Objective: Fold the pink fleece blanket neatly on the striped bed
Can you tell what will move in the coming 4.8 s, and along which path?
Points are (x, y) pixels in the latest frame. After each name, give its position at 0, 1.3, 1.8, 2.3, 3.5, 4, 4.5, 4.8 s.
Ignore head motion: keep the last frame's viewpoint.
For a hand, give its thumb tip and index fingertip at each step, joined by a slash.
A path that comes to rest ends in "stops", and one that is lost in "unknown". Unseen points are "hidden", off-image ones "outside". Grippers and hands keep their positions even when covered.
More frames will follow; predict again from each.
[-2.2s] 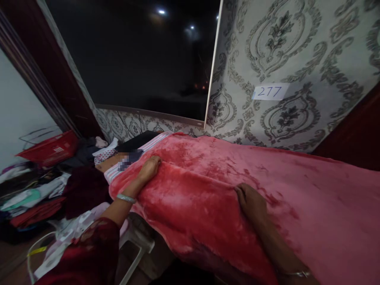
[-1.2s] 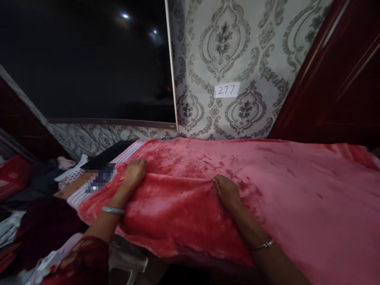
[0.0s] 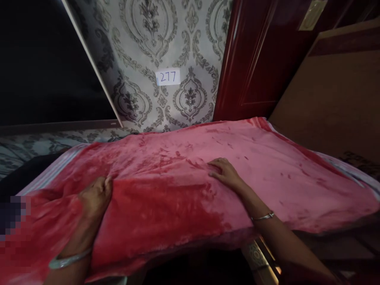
pink fleece blanket: (187, 184) (190, 186) (189, 187) (184, 189) (185, 213) (171, 195) (183, 176) (191, 185)
left hand: (109, 178)/(107, 188) (113, 179)/(111, 187) (113, 179)/(111, 187) (109, 198)/(108, 199) (1, 205)/(13, 203) unknown
right hand: (208, 172)/(207, 164) (203, 171)/(205, 168) (204, 173)/(205, 174) (209, 169)/(211, 173) (253, 159)/(248, 158) (351, 98)/(332, 90) (301, 76)/(297, 77) (237, 121)/(239, 119)

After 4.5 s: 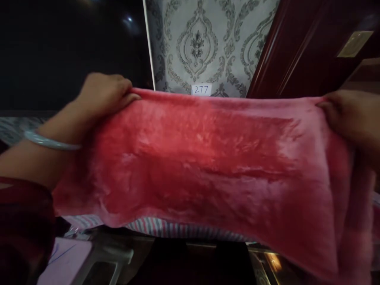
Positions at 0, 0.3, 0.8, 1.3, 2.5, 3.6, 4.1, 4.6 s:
pink fleece blanket: (205, 162) (207, 177) (209, 177) (199, 175) (201, 173) (202, 172) (198, 176) (200, 176)
left hand: (139, 94)/(124, 91) (157, 127)/(151, 125) (167, 138)/(165, 138) (141, 144)/(138, 150) (153, 160)/(148, 165) (138, 141)/(136, 142) (117, 169)/(111, 173) (112, 180)/(108, 185)
right hand: (319, 99)/(319, 100) (258, 132)/(260, 130) (246, 142)/(247, 144) (232, 149)/(229, 150) (176, 164)/(172, 162) (176, 162)/(172, 162) (170, 172)/(167, 169) (174, 180)/(168, 180)

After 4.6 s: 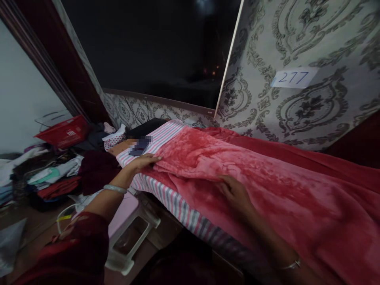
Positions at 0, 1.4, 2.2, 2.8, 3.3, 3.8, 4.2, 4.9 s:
pink fleece blanket: (261, 194) (261, 191) (269, 200) (275, 198) (277, 194) (255, 189) (222, 179) (196, 163)
right hand: (223, 183)/(214, 179) (251, 208)/(233, 197) (237, 229)/(228, 220) (239, 232)/(229, 214) (289, 245)/(267, 215) unknown

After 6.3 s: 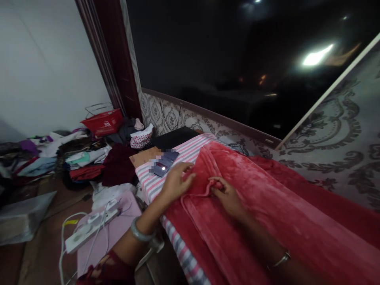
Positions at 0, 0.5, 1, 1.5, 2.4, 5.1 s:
pink fleece blanket: (258, 218) (263, 220) (265, 218) (266, 218) (271, 225) (219, 200)
dark smartphone: (164, 163) (166, 160) (161, 155) (159, 155) (160, 152) (157, 152)
left hand: (193, 175)/(194, 165) (164, 170)/(158, 157) (157, 164)/(153, 151) (153, 163)/(152, 149) (163, 163)/(161, 152) (170, 176)/(160, 162)
right hand: (208, 186)/(207, 181) (210, 189)/(208, 184) (210, 189)/(207, 184) (210, 189)/(207, 184) (207, 185)/(205, 179) (208, 147)/(207, 140)

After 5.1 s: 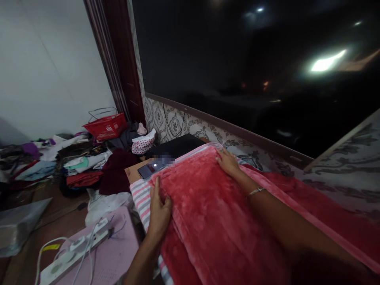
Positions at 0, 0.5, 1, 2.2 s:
pink fleece blanket: (232, 230) outside outside outside
right hand: (216, 159)/(215, 150) outside unknown

